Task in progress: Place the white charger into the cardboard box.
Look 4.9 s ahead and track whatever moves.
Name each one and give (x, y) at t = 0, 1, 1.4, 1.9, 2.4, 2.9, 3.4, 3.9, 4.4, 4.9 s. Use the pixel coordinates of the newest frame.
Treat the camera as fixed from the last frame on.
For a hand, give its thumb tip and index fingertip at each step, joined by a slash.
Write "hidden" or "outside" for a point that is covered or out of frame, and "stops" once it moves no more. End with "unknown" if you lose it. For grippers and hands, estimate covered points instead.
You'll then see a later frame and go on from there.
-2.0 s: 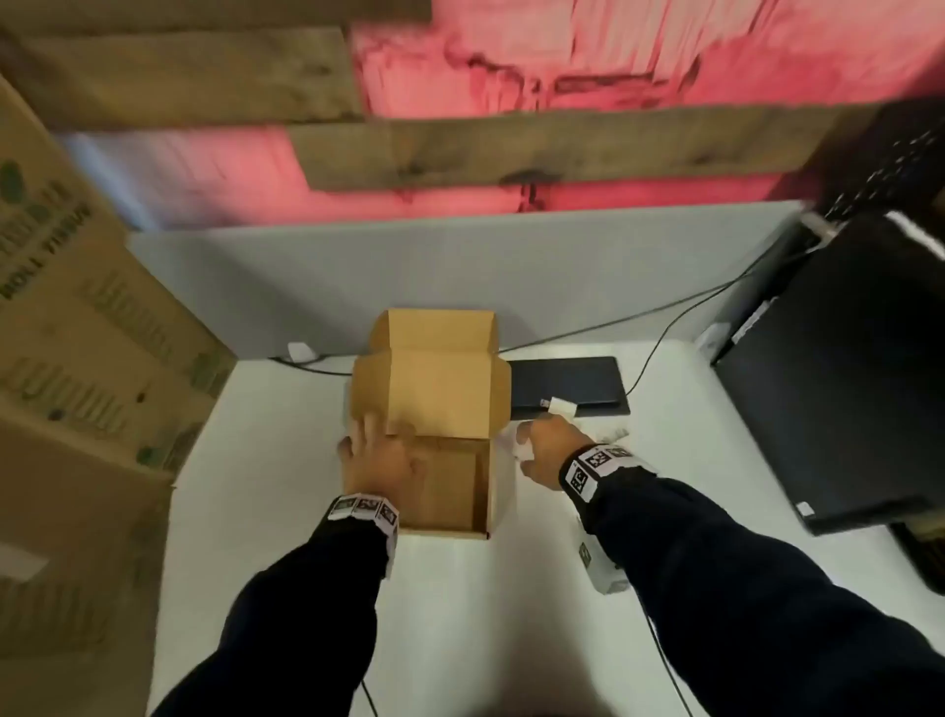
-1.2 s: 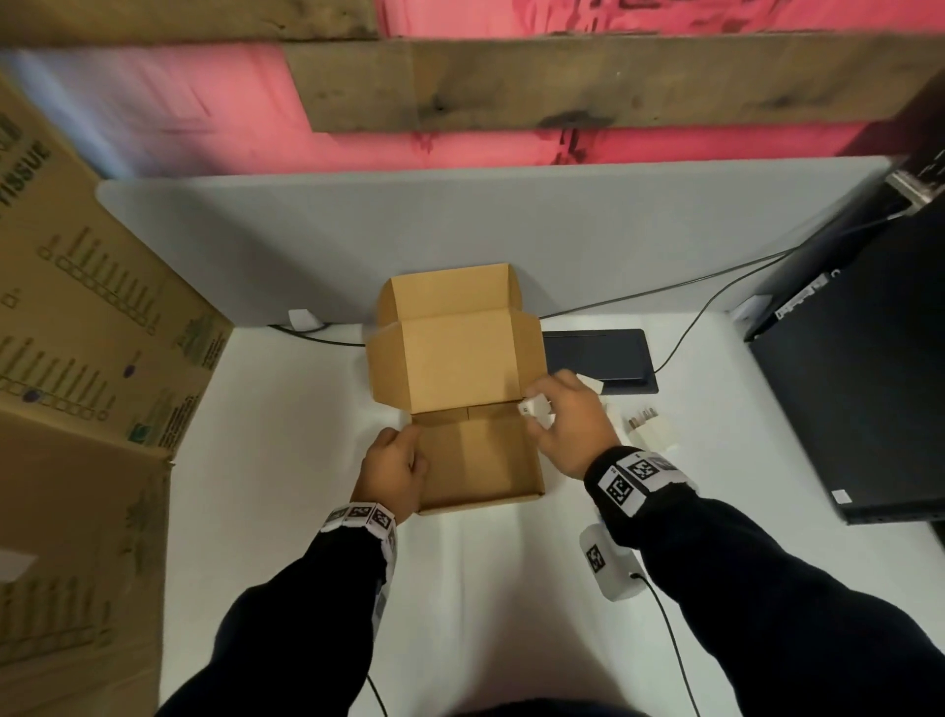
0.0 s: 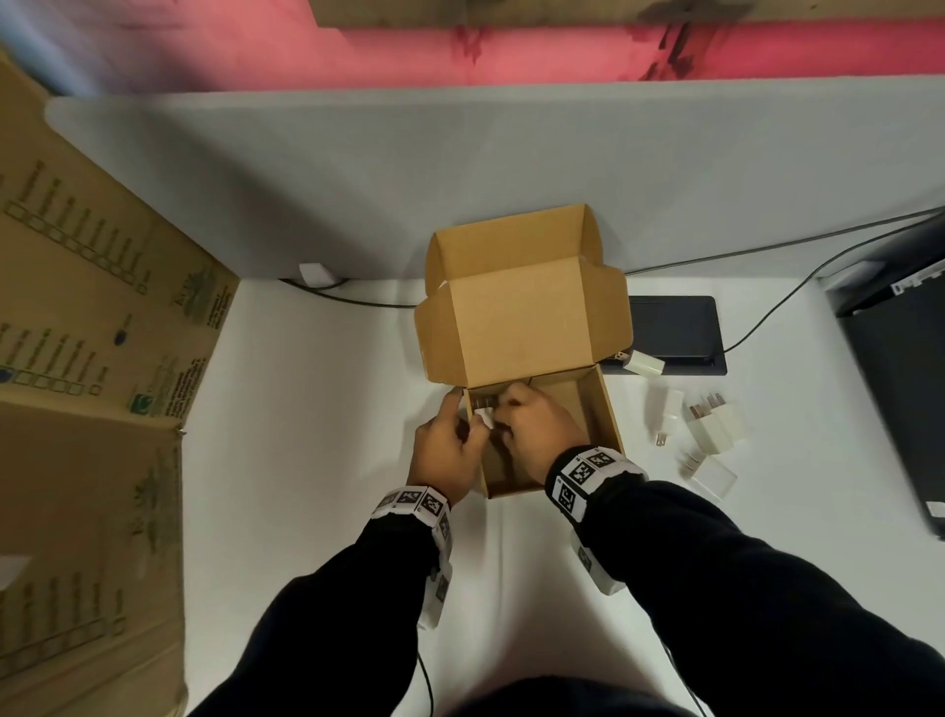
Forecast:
white charger: (669, 411) (646, 373) (535, 428) (518, 409) (521, 408) (521, 408) (521, 408) (521, 408) (517, 406) (530, 410)
white charger: (644, 364) (644, 364) (644, 364) (644, 364) (634, 362) (591, 388) (562, 397) (558, 394) (573, 394) (573, 394)
left hand: (476, 415)/(472, 386) (489, 423)/(487, 409) (493, 423)/(490, 407) (496, 408)/(488, 407) (500, 405)/(481, 398) (509, 402)/(484, 394) (504, 429)/(487, 404) (502, 431)/(483, 405) (507, 425)/(483, 396) (514, 431)/(489, 397)
right hand: (505, 429)/(495, 420) (646, 391)/(663, 373) (547, 432)/(537, 418) (530, 419)/(533, 415) (640, 388)/(635, 352) (595, 387)/(603, 373) (568, 402)/(577, 373) (568, 423)/(562, 393) (537, 436)/(525, 411) (639, 407)/(637, 386)

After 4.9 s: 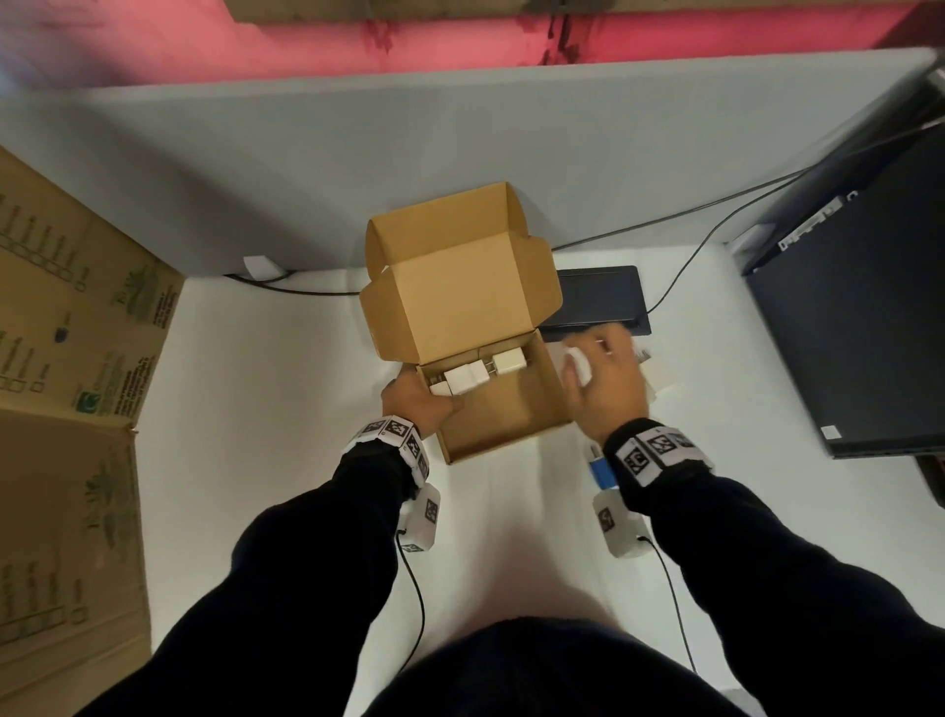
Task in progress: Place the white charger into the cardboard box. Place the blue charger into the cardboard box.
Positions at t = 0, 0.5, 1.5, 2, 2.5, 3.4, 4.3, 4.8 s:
white charger: (628, 390) (624, 393) (457, 441) (474, 445) stops
white charger: (641, 426) (641, 426) (641, 426) (629, 437) (617, 388) (487, 427) stops
blue charger: (602, 472) (602, 472) (602, 472) (602, 472) (602, 472) hidden (528, 392) (512, 434)
left hand: (461, 399)/(437, 371) (447, 401)/(430, 377) (448, 391)/(433, 373) (477, 430)/(443, 378) (461, 427)/(430, 380) (486, 429)/(422, 370) stops
right hand: (567, 362)/(565, 344) (614, 394)/(622, 385) (485, 405)/(479, 402) (648, 453)/(623, 420) (606, 401)/(627, 374) (562, 402)/(555, 384) (530, 408)/(525, 355) (524, 413)/(527, 421)

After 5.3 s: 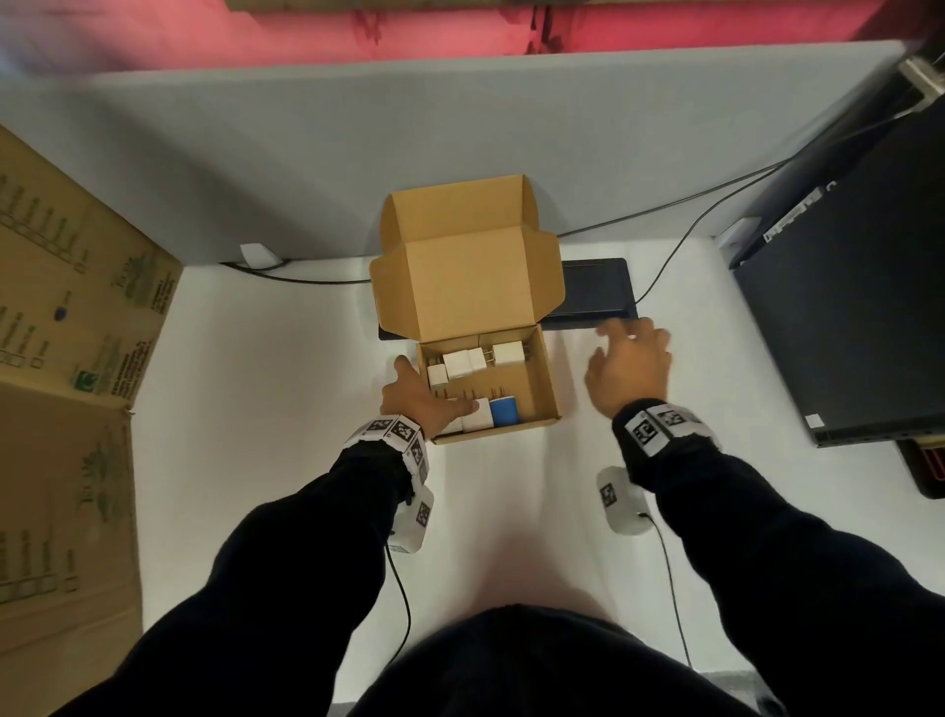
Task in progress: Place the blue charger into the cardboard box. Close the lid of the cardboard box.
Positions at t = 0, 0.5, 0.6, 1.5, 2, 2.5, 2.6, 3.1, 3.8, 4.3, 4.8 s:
small cardboard box with hinged lid: (480, 350) (484, 349) (483, 348) (490, 354) (495, 354) (505, 402) (505, 408) (509, 417) (502, 405) (501, 395) (500, 384)
white charger: (630, 370) (622, 377) (599, 359) (536, 408) (544, 409) hidden hidden hidden hidden hidden hidden
left hand: (480, 401)/(416, 376) (481, 396)/(471, 389) (483, 406)/(490, 389) (415, 377)/(422, 381) (397, 287)/(427, 311) (455, 387)/(445, 365) (459, 409)/(432, 371) (470, 441)/(456, 473) (467, 424)/(442, 428) (459, 416)/(440, 415) (460, 408)/(432, 359)
right hand: (600, 355)/(598, 331) (626, 395)/(616, 360) (594, 371)/(595, 336) (542, 390)/(538, 387) (582, 252)/(557, 268) (554, 373)/(557, 361) (551, 403)/(565, 376) (562, 419)/(573, 451) (560, 451)/(563, 430) (559, 438)/(557, 440) (559, 428)/(569, 383)

